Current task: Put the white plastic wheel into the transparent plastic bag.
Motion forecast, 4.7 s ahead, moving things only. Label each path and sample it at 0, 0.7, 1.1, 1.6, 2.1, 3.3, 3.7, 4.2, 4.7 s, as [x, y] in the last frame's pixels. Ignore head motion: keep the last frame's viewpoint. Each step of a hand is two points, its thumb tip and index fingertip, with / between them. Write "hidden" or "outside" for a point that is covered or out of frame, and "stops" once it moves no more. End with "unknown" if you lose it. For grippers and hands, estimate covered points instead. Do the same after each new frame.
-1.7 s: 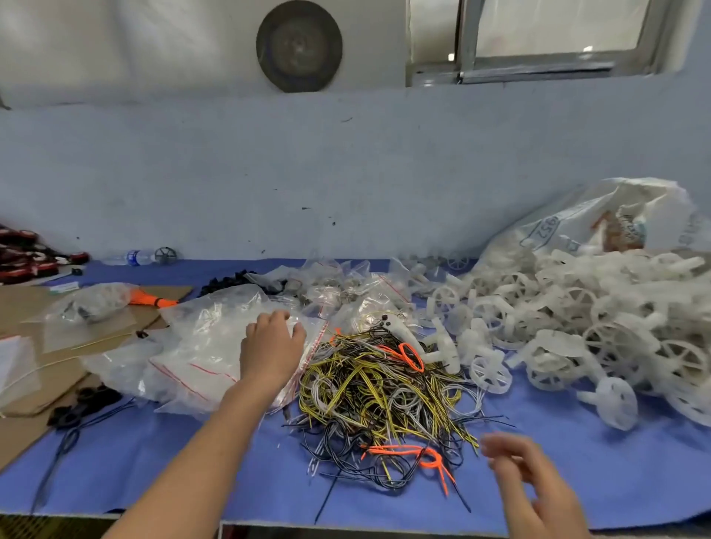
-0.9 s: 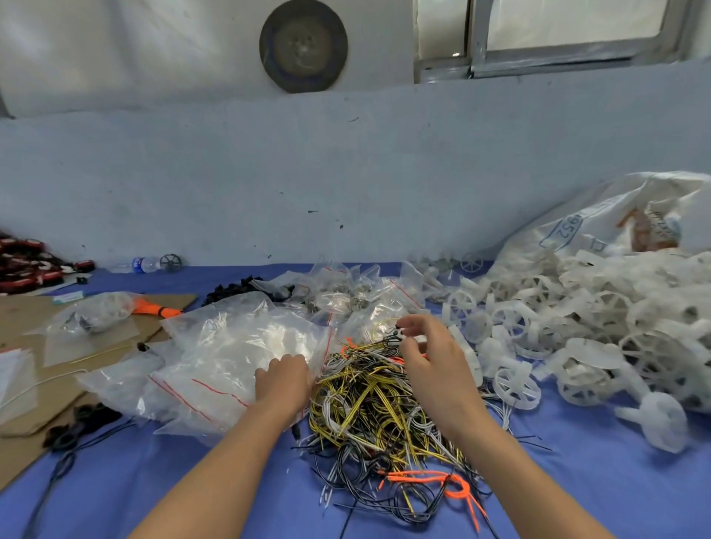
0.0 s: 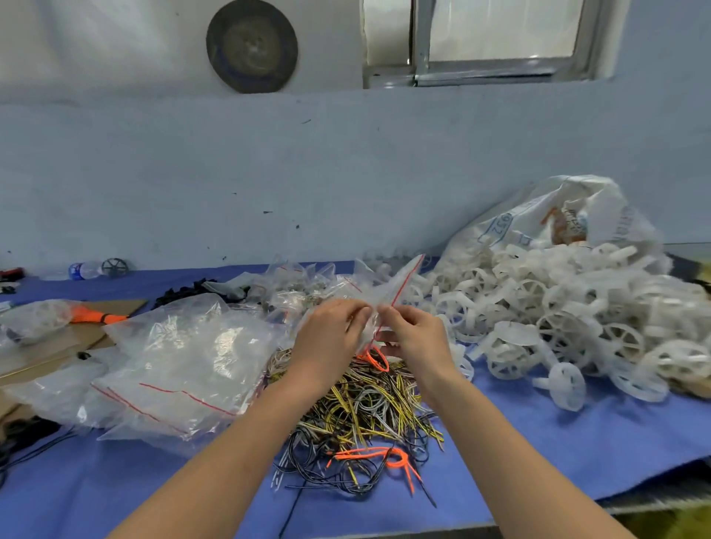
transparent zip bag with red stripe: [372, 298] [489, 295] [401, 294] [445, 320] [479, 320] [453, 318] [446, 312] [461, 321] [478, 335]
white plastic wheel: [405, 344] [405, 344] [408, 341] [410, 338] [413, 336] [443, 324] [450, 332] [461, 343] [474, 356]
left hand: [368, 306]/[370, 308] [477, 326]/[483, 335] [412, 302]/[416, 288] [414, 337]/[443, 323] [411, 346]/[409, 323] [421, 330]/[425, 322] [435, 329]/[445, 332] unknown
right hand: [380, 305]/[373, 315] [483, 327]/[479, 320] [403, 329]/[421, 335] [437, 356]/[485, 329] [508, 344]/[509, 318] [465, 327]/[465, 304] [441, 332]/[439, 318] [435, 354]/[423, 330] [495, 322]/[486, 301]

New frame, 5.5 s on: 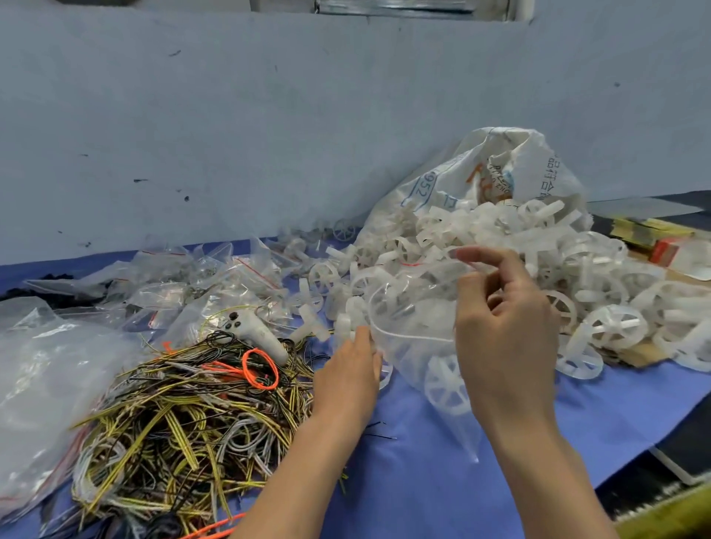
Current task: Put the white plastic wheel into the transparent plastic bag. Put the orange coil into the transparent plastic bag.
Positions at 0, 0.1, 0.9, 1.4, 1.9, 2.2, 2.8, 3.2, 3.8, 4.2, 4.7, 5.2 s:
transparent zip bag with red stripe: [431, 345] [425, 347] [371, 359] [358, 370] [341, 370] [341, 368] [295, 365] [313, 371] [310, 367] [322, 372] [309, 370] [305, 373]
white plastic wheel: [447, 386] [444, 390] [406, 411] [389, 427] [374, 428] [378, 427] [332, 412] [353, 423] [354, 422] [364, 425] [351, 425] [348, 428]
white plastic wheel: [374, 365] [370, 356] [362, 335] [369, 382] [357, 391] [363, 392] [323, 390] [342, 397] [343, 398] [352, 399] [343, 398] [341, 398]
orange coil: [260, 370] [260, 370] [260, 370] [260, 370] [260, 370] [260, 370] [260, 370] [264, 356] [219, 261] [306, 321] [314, 408] [313, 409]
left hand: [370, 355]/[365, 355] [361, 349]/[359, 340] [331, 317]/[344, 310] [370, 334]/[379, 324] [276, 298]/[299, 295] [185, 273]/[213, 271] [195, 353]/[209, 334] [266, 363]/[269, 357] [187, 284]/[212, 277] [279, 322]/[289, 322] [234, 302]/[244, 285] [241, 374]/[239, 367]
right hand: [471, 275]/[453, 256] [459, 280]/[442, 264] [385, 280]/[366, 272] [366, 288]/[349, 272] [364, 279]/[343, 278] [369, 273]/[350, 271] [316, 295]/[297, 292] [339, 293]/[319, 292] [340, 299]/[319, 296] [346, 298]/[325, 295] [340, 300]/[320, 297] [337, 298]/[318, 296]

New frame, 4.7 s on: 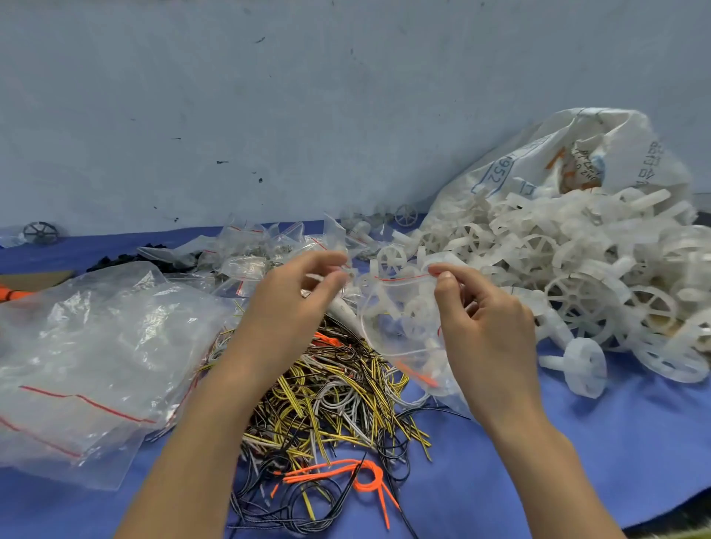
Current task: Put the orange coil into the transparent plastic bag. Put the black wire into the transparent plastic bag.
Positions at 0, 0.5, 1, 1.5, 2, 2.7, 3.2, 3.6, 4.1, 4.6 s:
transparent zip bag with red stripe: [413, 339] [408, 342] [413, 343] [412, 342] [412, 345] [412, 367] [397, 366] [409, 342] [439, 343] [398, 346]
white plastic wheel: [455, 392] [451, 395] [455, 394] [453, 393] [453, 391] hidden hidden [454, 390] [474, 390] [443, 390]
orange coil: [416, 374] [413, 375] [416, 373] [415, 373] [413, 382] [410, 398] [402, 402] [404, 374] [414, 372] [394, 388]
black wire: hidden [305, 311] [290, 252] [209, 180] [404, 300] hidden hidden [409, 335] [432, 329] [405, 345]
left hand: [346, 272]/[355, 258] [334, 340]/[330, 334] [267, 257]/[284, 267] [213, 209]/[232, 210] [379, 285]/[378, 290] [418, 315]/[438, 329] [404, 336]/[413, 331] [311, 293]/[324, 301] [280, 378]/[302, 364] [255, 278]/[263, 280]
right hand: [447, 276]/[425, 273] [444, 275]/[422, 272] [450, 272]/[428, 271] [447, 276]/[425, 273] [440, 278]/[419, 276] [410, 295]/[388, 284] [405, 293]/[386, 284] [450, 268]/[427, 264] [484, 257]/[459, 256] [426, 281]/[404, 277]

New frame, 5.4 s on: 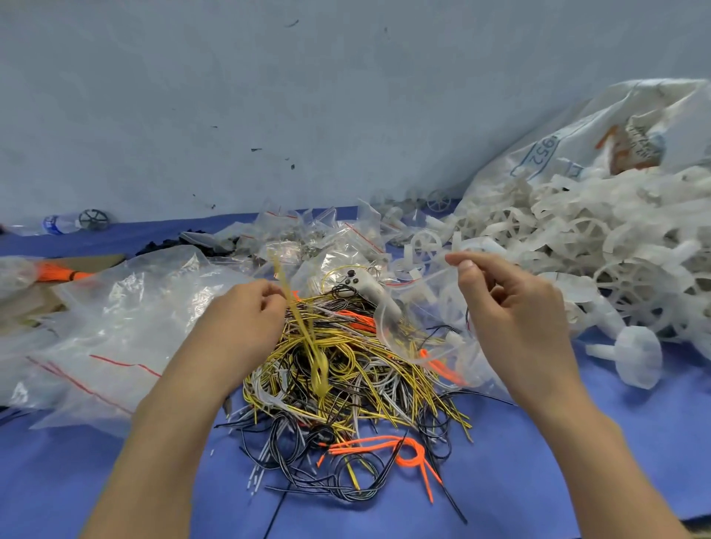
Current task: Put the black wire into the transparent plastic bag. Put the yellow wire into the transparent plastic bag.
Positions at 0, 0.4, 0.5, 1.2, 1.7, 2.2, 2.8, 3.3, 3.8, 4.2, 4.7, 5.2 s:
transparent zip bag with red stripe: [433, 331] [437, 331] [439, 331] [459, 326] [462, 326] [477, 341] [451, 343] [460, 314] [454, 295] [454, 292] [450, 296] [505, 315]
white plastic wheel: [485, 372] [493, 376] [496, 375] [514, 377] [493, 365] hidden hidden [502, 363] [491, 346] [495, 348] [492, 352] [544, 366]
white plastic wheel: [469, 355] [474, 359] [476, 359] [494, 357] [480, 350] hidden hidden [486, 345] [481, 323] [481, 325] [480, 330] [517, 339]
orange coil: [441, 368] [446, 369] [447, 369] [455, 353] [449, 358] [465, 369] [457, 373] [460, 352] [454, 334] [452, 332] [451, 337] [471, 333]
black wire: [447, 328] [450, 327] [452, 327] [462, 320] hidden hidden hidden hidden hidden hidden hidden hidden
yellow wire: [309, 350] [363, 413] [361, 409] [352, 273] [446, 285] hidden hidden hidden hidden hidden hidden hidden
small zip bag of metal parts: hidden hidden hidden hidden hidden hidden hidden hidden [314, 232] [323, 237] [329, 172] [470, 212]
left hand: [273, 290]/[295, 295] [358, 410]/[382, 403] [356, 411]/[379, 390] [325, 271]/[336, 271] [458, 281]/[449, 269] [460, 295]/[467, 297] unknown
right hand: [466, 265]/[443, 262] [474, 262]/[449, 261] [474, 261]/[451, 259] [497, 255]/[471, 252] [480, 259]/[459, 254] [474, 271]/[445, 262] [447, 289]/[421, 280] [501, 227]/[475, 225] [487, 216]/[466, 216] [489, 215]/[468, 217] [486, 223]/[463, 224] [525, 225]/[500, 225]

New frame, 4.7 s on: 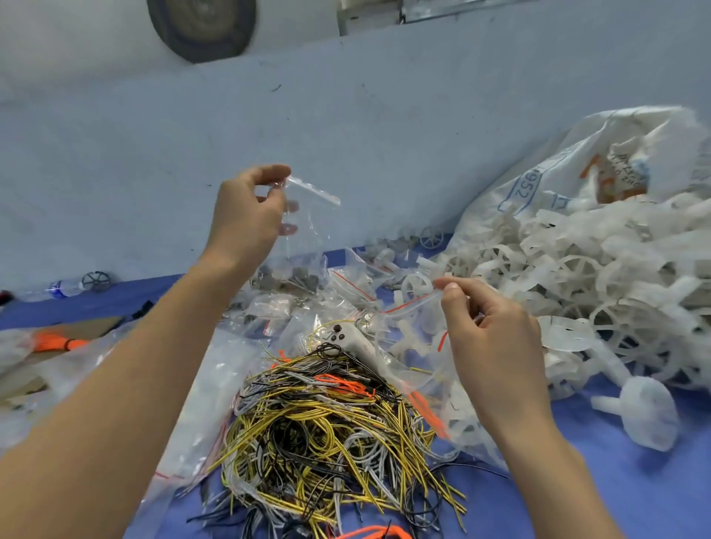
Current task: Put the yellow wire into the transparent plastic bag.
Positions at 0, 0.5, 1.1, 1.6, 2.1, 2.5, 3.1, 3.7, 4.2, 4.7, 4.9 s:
transparent zip bag with red stripe: [422, 367] [478, 390] [505, 391] [508, 387] [488, 373] [480, 376] [473, 396] [490, 394] [495, 415] [495, 417] [490, 414]
white plastic wheel: [471, 431] [524, 452] [536, 451] [541, 457] [476, 459] [473, 459] [478, 488] [518, 484] [545, 512] stops
white plastic wheel: [457, 405] [492, 420] [502, 418] [515, 427] [471, 421] [474, 426] [465, 439] [479, 455] [499, 482] [492, 484] [489, 481]
orange coil: [427, 413] [443, 413] [459, 406] [466, 397] [473, 379] [439, 404] [436, 428] [465, 451] [488, 482] [482, 479] [479, 475]
black wire: hidden hidden hidden hidden [430, 382] hidden hidden [448, 463] [468, 493] [461, 493] [457, 488]
yellow wire: hidden hidden [538, 414] [545, 417] [527, 424] [512, 430] [504, 454] [519, 427] [463, 457] [455, 460] [450, 457]
small zip bag of metal parts: [298, 239] [425, 286] [490, 310] [489, 344] [494, 348] [477, 357] [467, 382] [486, 407] [496, 429] [487, 422] [484, 419]
left hand: [280, 179]/[289, 169] [385, 225]/[383, 171] [460, 274]/[460, 229] [433, 278]/[462, 262] [425, 305]/[463, 305] [418, 312]/[440, 305] [415, 312]/[417, 311] [439, 307]/[424, 311] [405, 336]/[418, 328] [399, 331]/[405, 347] [391, 327]/[398, 336]
right hand: [452, 287]/[430, 288] [489, 291]/[463, 291] [537, 291]/[507, 283] [557, 281]/[524, 273] [566, 268]/[536, 266] [550, 274]/[522, 276] [579, 281]/[512, 274] [537, 306]/[514, 306] [546, 312]/[515, 319] [546, 307]/[522, 314] [540, 310]/[517, 314]

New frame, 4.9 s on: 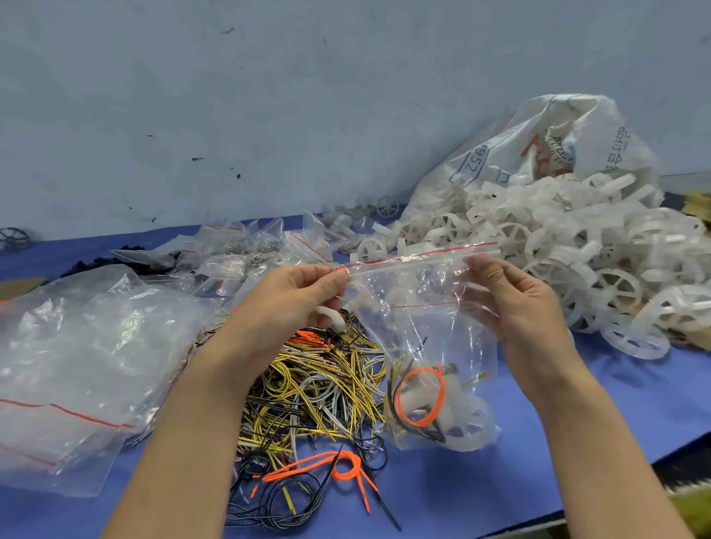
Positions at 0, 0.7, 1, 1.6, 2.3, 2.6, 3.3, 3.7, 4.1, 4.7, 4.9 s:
transparent zip bag with red stripe: [431, 347] [433, 346] [435, 346] [436, 348] [423, 353] [422, 355] [420, 359] stops
white plastic wheel: [468, 422] [468, 423] [470, 423] [468, 423] [447, 424] stops
white plastic wheel: [427, 401] [430, 401] [430, 403] [432, 403] [415, 404] [416, 409] [413, 409] stops
orange coil: [419, 397] [422, 399] [424, 401] [426, 403] [410, 406] [412, 411] [409, 413] [408, 415] [405, 415] stops
black wire: [400, 409] [404, 410] [405, 412] [407, 416] [389, 415] [390, 421] [388, 423] [387, 425] stops
small zip bag of metal parts: [425, 351] [430, 352] [431, 353] [438, 351] [420, 359] [421, 362] [418, 364] [418, 366] stops
left hand: [347, 274]/[353, 283] [358, 272]/[365, 286] [369, 273]/[372, 295] [365, 282]/[382, 278] [372, 273]/[390, 267] [391, 278]/[396, 277] [383, 281]/[387, 288] [395, 284]/[398, 284] [388, 283]/[388, 287] [406, 285]/[406, 290] [395, 285]/[393, 295]
right hand: [478, 256]/[459, 261] [479, 254]/[466, 261] [477, 254]/[462, 259] [488, 244]/[503, 224] [399, 276]/[400, 263] [395, 280]/[392, 277] [397, 281]/[395, 277] [399, 288]/[395, 284] [402, 286]/[394, 281] [410, 291]/[402, 287] [411, 290]/[405, 285]

